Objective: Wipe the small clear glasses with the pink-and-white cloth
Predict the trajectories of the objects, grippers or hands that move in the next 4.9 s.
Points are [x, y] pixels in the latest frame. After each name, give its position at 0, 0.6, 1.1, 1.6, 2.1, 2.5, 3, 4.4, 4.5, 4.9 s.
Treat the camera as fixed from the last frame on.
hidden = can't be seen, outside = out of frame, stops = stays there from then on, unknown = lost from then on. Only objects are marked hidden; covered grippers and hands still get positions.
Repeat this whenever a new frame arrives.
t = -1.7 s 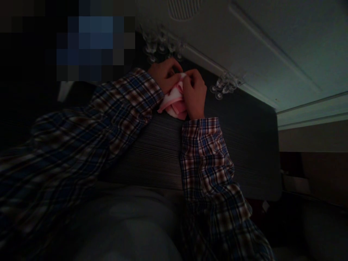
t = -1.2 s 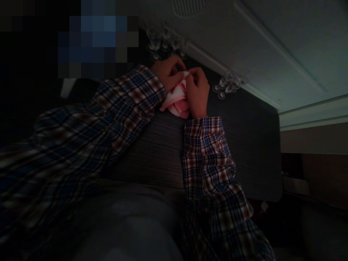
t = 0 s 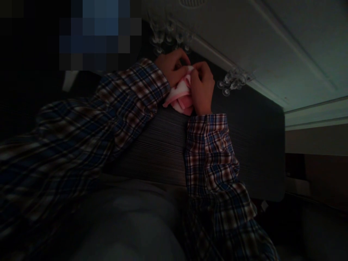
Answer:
pink-and-white cloth: [181, 92] [181, 92] [182, 92] [181, 92] [179, 96] [180, 97] [180, 97] stops

